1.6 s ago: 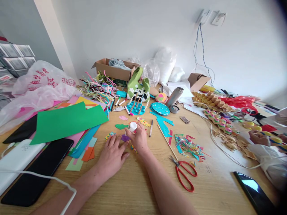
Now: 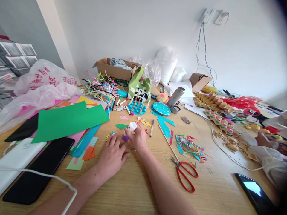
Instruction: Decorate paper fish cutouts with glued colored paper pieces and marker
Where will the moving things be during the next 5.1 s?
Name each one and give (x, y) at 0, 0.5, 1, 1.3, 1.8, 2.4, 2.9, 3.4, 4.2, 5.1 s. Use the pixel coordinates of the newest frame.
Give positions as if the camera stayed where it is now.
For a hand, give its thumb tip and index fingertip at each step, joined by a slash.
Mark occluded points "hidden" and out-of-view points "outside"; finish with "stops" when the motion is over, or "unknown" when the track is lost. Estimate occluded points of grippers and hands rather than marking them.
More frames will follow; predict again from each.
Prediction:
white glue bottle: (132, 128) (131, 128) (134, 127) (132, 128) (131, 128) (132, 128) (133, 128) (158, 137) (158, 148) (160, 149)
right hand: (126, 127)/(129, 131) (126, 129)/(130, 133) (129, 126)/(132, 130) (126, 127)/(130, 131) (125, 129)/(129, 133) (127, 128)/(130, 131) (127, 127)/(132, 132) (152, 136)/(154, 130) (154, 153)/(156, 142) (175, 141)/(171, 142)

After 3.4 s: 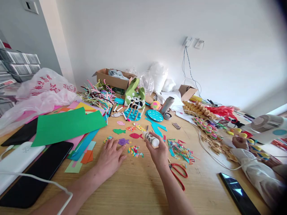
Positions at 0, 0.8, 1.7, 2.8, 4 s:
white glue bottle: (152, 140) (152, 151) (153, 149) stops
thin wooden stick: (161, 142) (161, 142) (161, 142) (163, 117) (157, 114)
left hand: (124, 155)/(125, 146) (125, 154)/(122, 147) (124, 155)/(122, 146) (126, 157)/(122, 147) (122, 149)/(123, 151)
right hand: (146, 139)/(148, 134) (148, 156)/(150, 146) (166, 144)/(163, 144) (162, 116)/(160, 113) (147, 109)/(146, 119)

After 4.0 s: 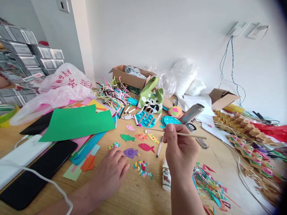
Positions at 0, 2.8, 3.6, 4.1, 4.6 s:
thin wooden stick: (185, 135) (181, 141) (159, 134) (159, 135) (156, 134)
left hand: (127, 163)/(128, 164) (127, 168)/(131, 158) (109, 149)/(118, 147) (108, 149)/(119, 146) (108, 149)/(119, 149)
right hand: (169, 125)/(164, 137) (181, 146)/(153, 134) (144, 124)/(139, 128) (140, 125)/(138, 131) (140, 125)/(137, 132)

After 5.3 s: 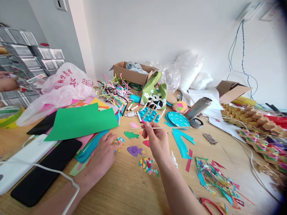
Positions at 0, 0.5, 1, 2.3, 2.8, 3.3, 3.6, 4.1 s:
thin wooden stick: (164, 128) (163, 127) (161, 128) (134, 132) (131, 134) (133, 133) (133, 133) (132, 135)
left hand: (110, 146)/(122, 147) (110, 147)/(120, 150) (127, 166)/(135, 155) (136, 178)/(135, 179) stops
right hand: (145, 121)/(142, 129) (145, 121)/(142, 129) (141, 124)/(139, 128) (122, 140)/(124, 148) (120, 141)/(125, 150) (122, 140)/(124, 149) (123, 140)/(124, 148) (122, 140)/(122, 148)

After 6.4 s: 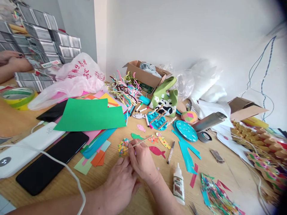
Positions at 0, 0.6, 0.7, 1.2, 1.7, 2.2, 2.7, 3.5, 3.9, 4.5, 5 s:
thin wooden stick: (141, 142) (153, 139) (159, 139) (158, 143) (157, 142) (156, 142) (156, 143) (156, 143) (156, 143) (158, 141) (158, 140)
right hand: (130, 144)/(129, 153) (142, 139)/(139, 147) (147, 140)/(144, 147) (150, 145)/(148, 151) (149, 145)/(147, 151) (148, 146)/(147, 151) (148, 145)/(148, 151) (148, 145)/(147, 152) (148, 145)/(147, 151) (149, 144)/(148, 150) (149, 142)/(147, 149)

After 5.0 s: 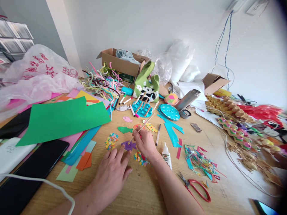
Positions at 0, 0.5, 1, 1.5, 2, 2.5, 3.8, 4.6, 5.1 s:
thin wooden stick: (143, 127) (143, 128) (142, 128) (143, 128) (142, 128) (142, 126) (141, 125) (147, 125) (153, 124)
left hand: (129, 165)/(131, 152) (129, 165)/(131, 152) (129, 165)/(131, 152) (129, 165)/(131, 152) (129, 164)/(131, 152) (128, 157)/(129, 146) (125, 140)/(126, 143) (124, 139)/(126, 142) (128, 147)/(127, 146)
right hand: (135, 131)/(134, 138) (135, 133)/(134, 139) (135, 133)/(134, 138) (135, 133)/(134, 139) (135, 133)/(133, 139) (135, 133)/(133, 138) (133, 133)/(133, 139) (139, 131)/(137, 137) (143, 126)/(140, 133)

